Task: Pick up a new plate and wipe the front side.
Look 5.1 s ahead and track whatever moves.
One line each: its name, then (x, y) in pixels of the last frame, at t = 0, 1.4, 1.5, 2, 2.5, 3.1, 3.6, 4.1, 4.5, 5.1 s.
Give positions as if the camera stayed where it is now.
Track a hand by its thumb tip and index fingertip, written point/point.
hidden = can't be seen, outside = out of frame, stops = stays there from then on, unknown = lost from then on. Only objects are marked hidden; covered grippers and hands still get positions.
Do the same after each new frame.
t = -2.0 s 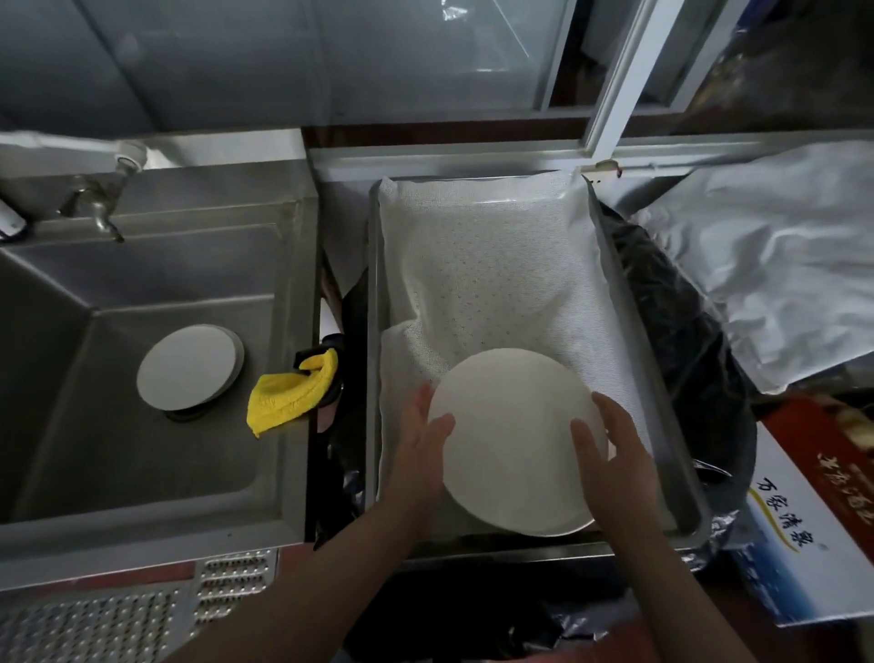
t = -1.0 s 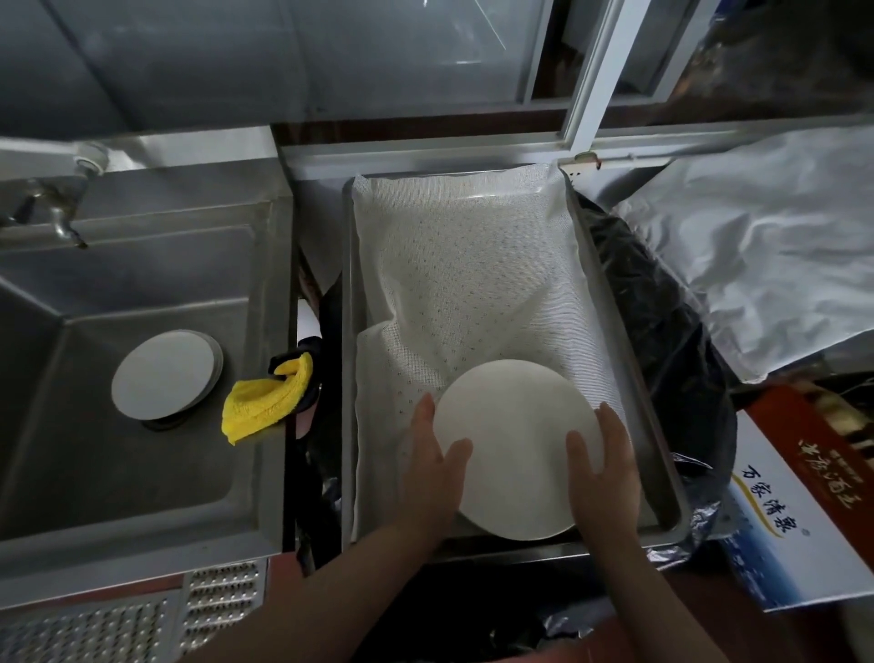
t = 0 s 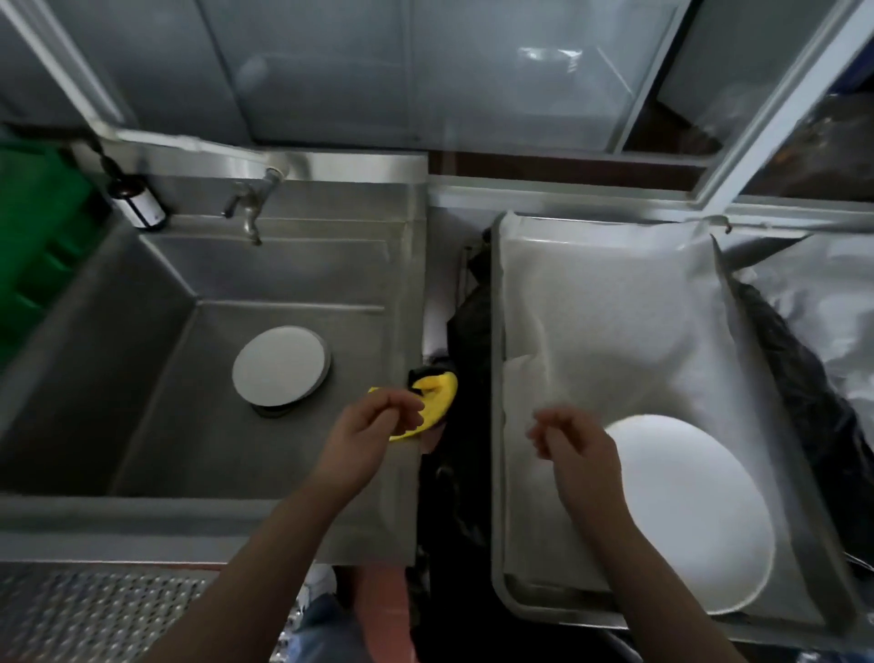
white round plate: (279, 366) (279, 366) (279, 366) (278, 365) (281, 368) (274, 378) (265, 401) (260, 413) (257, 424) (257, 414)
left hand: (389, 414)/(418, 411) (221, 388)/(225, 390) (227, 386)/(227, 387) (242, 389)/(238, 394) (242, 392)/(240, 395) (238, 405)/(238, 404) (224, 426)/(226, 426) (211, 434)/(215, 438) (201, 442)/(208, 442) (198, 429)/(208, 421)
right hand: (549, 431)/(535, 422) (319, 373)/(314, 377) (322, 373)/(320, 376) (322, 365)/(325, 368) (321, 369)/(326, 374) (320, 379)/(320, 384) (316, 403)/(312, 414) (307, 403)/(307, 412) (309, 412)/(302, 422) (313, 430)/(311, 425)

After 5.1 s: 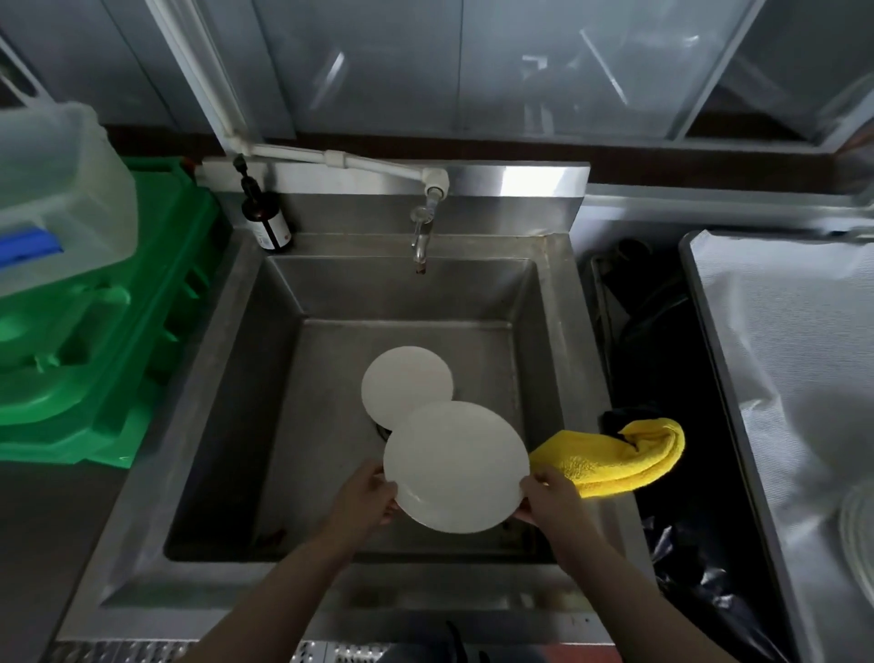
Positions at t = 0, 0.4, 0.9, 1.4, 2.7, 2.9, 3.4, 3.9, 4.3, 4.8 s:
white round plate: (456, 466) (476, 448) (502, 443) (443, 428) (411, 452) (414, 449) (472, 433) (508, 454) (536, 489) (542, 496)
yellow and black cloth: (610, 457) (610, 457) (610, 457) (610, 457) (597, 451) (603, 434) (640, 452) (618, 455) (599, 446) (614, 479)
left hand: (393, 484)/(395, 472) (427, 482)/(436, 470) (448, 474)/(465, 461) (383, 448)/(399, 435) (335, 449)/(356, 446) (336, 439)/(355, 439) (384, 408)/(414, 410) (430, 403)/(443, 424) (466, 436)/(488, 501) (482, 435)/(490, 480)
right hand: (525, 485)/(519, 479) (546, 484)/(542, 479) (570, 485)/(569, 486) (588, 449)/(582, 443) (564, 456)/(542, 429) (585, 438)/(547, 395) (641, 395)/(618, 405) (585, 422)/(596, 397) (556, 418)/(556, 392) (506, 435)/(498, 402)

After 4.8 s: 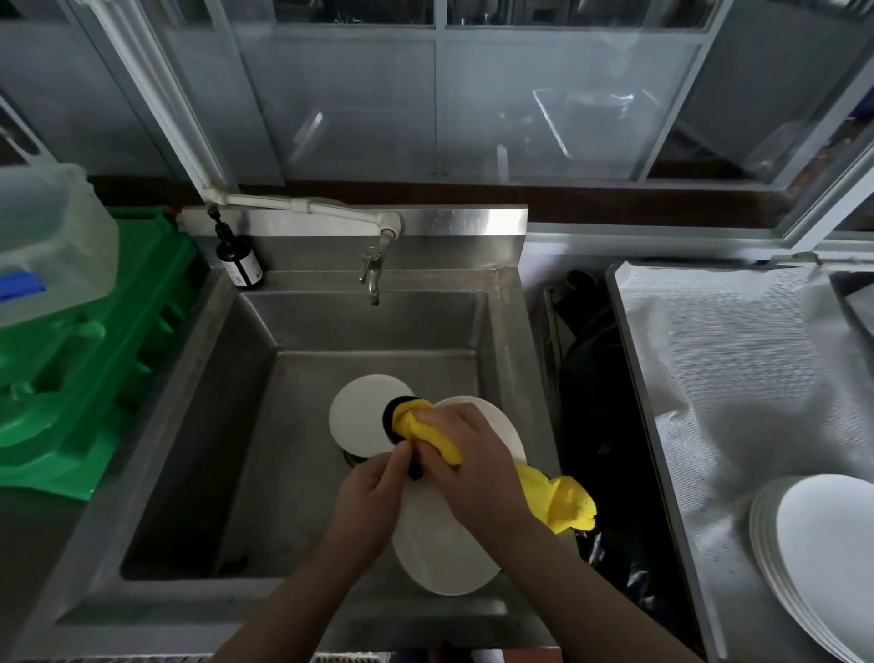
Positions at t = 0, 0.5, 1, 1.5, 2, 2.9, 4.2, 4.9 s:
white round plate: (455, 495) (432, 477) (432, 483) (434, 487) (435, 488) (435, 482) (443, 480) (457, 460)
yellow and black cloth: (503, 472) (502, 474) (494, 484) (470, 483) (478, 485) (470, 478) (495, 485) (456, 493)
left hand: (402, 441)/(413, 484) (373, 432)/(383, 483) (391, 431)/(388, 483) (385, 436)/(392, 486) (394, 441)/(398, 479) (394, 438)/(392, 485) (399, 428)/(410, 469) (409, 436)/(428, 441)
right hand: (419, 440)/(415, 411) (465, 420)/(464, 409) (467, 424)/(468, 420) (404, 447)/(402, 447) (453, 413)/(451, 418) (445, 418)/(442, 426) (491, 440)/(489, 453) (423, 446)/(418, 466)

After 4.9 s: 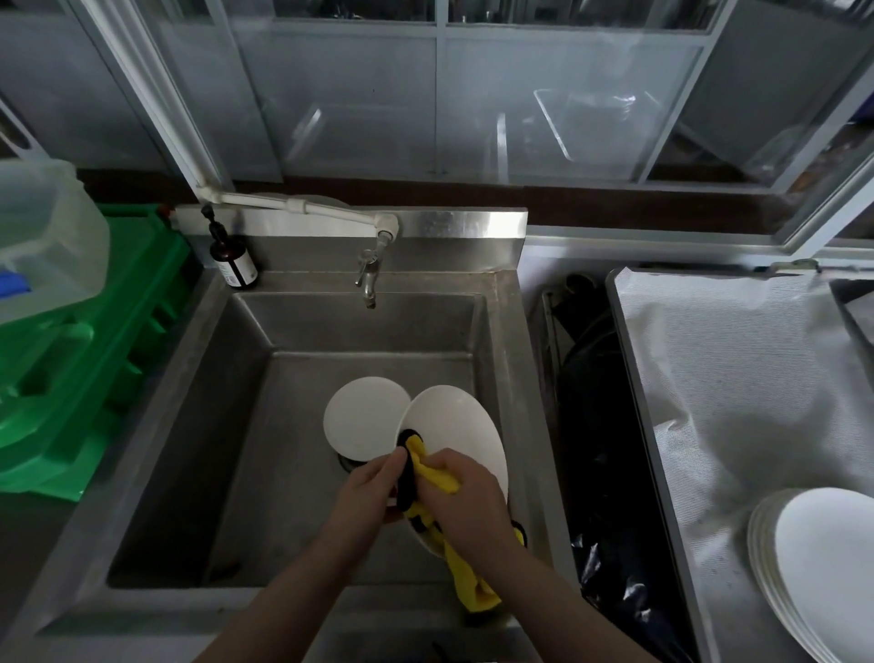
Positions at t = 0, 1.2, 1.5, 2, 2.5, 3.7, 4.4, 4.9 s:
white round plate: (452, 472) (450, 484) (451, 471) (448, 456) (450, 468) (431, 457) (428, 446) (430, 444)
yellow and black cloth: (451, 522) (495, 507) (459, 512) (450, 511) (508, 484) (476, 509) (458, 523) (454, 531)
left hand: (403, 447)/(423, 452) (407, 475)/(424, 478) (406, 468)/(424, 467) (395, 462)/(416, 460) (393, 486)/(412, 479) (384, 467)/(399, 475) (377, 467)/(395, 456) (377, 464)/(398, 460)
right hand: (418, 457)/(413, 478) (484, 441)/(489, 473) (438, 457)/(440, 478) (433, 470)/(433, 473) (504, 438)/(502, 439) (458, 480)/(460, 472) (439, 494)/(449, 502) (438, 508)/(434, 494)

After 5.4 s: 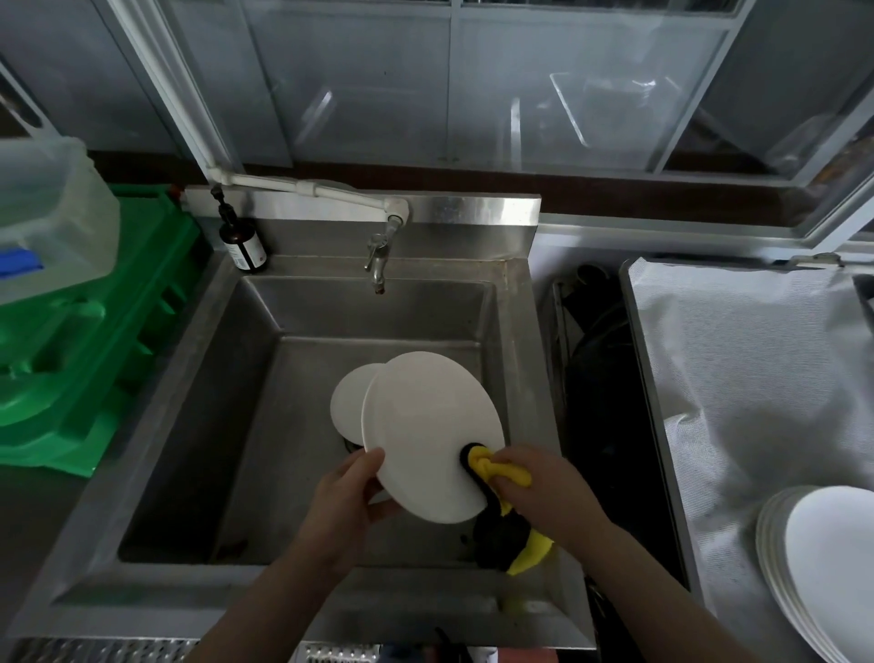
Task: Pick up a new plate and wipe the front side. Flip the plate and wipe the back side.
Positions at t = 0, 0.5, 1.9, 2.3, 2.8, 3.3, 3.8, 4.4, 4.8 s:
white round plate: (433, 437) (427, 420) (413, 425) (439, 444) (444, 453) (453, 455) (459, 456) (461, 456) (454, 468)
yellow and black cloth: (503, 509) (500, 496) (513, 485) (556, 504) (553, 510) (550, 520) (546, 529) stops
left hand: (379, 451)/(397, 446) (385, 448)/(401, 438) (352, 429)/(372, 422) (361, 429)/(382, 424) (369, 430)/(388, 430) (373, 434)/(394, 433) (378, 432)/(400, 429) (378, 412)/(410, 414) (374, 421)/(365, 403)
right hand: (494, 474)/(488, 456) (491, 448)/(495, 461) (512, 441)/(511, 437) (574, 440)/(571, 436) (579, 477)/(582, 456) (558, 455)/(555, 436) (537, 426)/(518, 424) (516, 429)/(510, 444) (522, 452)/(507, 453)

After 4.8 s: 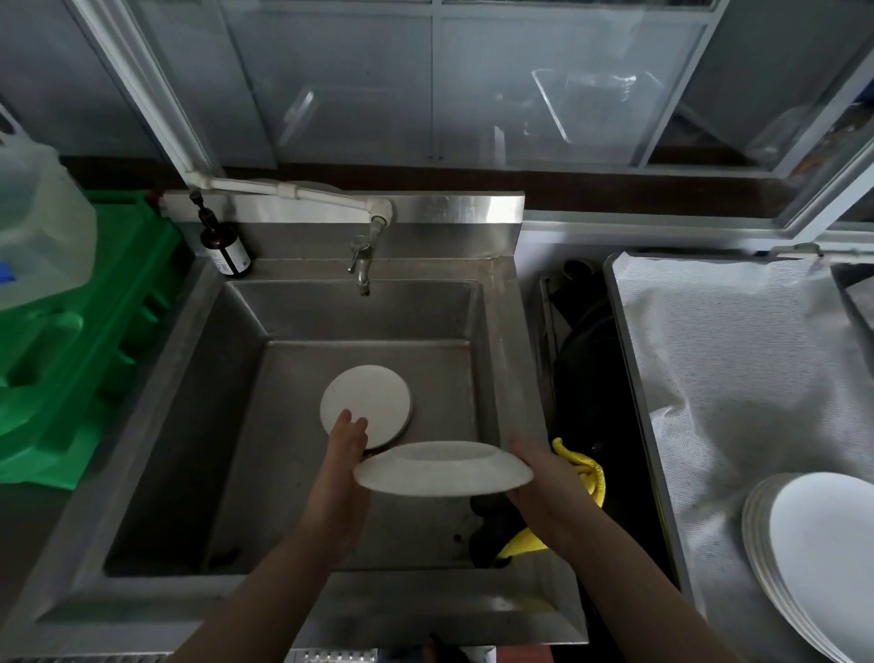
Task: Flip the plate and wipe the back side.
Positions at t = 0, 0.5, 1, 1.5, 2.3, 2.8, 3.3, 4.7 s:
white round plate: (442, 469) (460, 487) (430, 475) (385, 466) (365, 467) (360, 475) (386, 474) (409, 502)
yellow and black cloth: (533, 526) (533, 526) (533, 526) (533, 526) (533, 501) (515, 491) (497, 461) (488, 477)
left hand: (361, 425)/(352, 407) (373, 438)/(418, 438) (358, 437)/(384, 432) (318, 432)/(339, 429) (294, 431)/(323, 428) (290, 441)/(319, 437) (319, 424)/(337, 428) (389, 442)/(413, 455)
right hand: (510, 450)/(495, 452) (525, 449)/(511, 414) (510, 430)/(496, 419) (481, 564)/(497, 513) (487, 527)/(486, 524) (497, 490)/(475, 476) (534, 446)/(501, 426) (431, 425)/(434, 414)

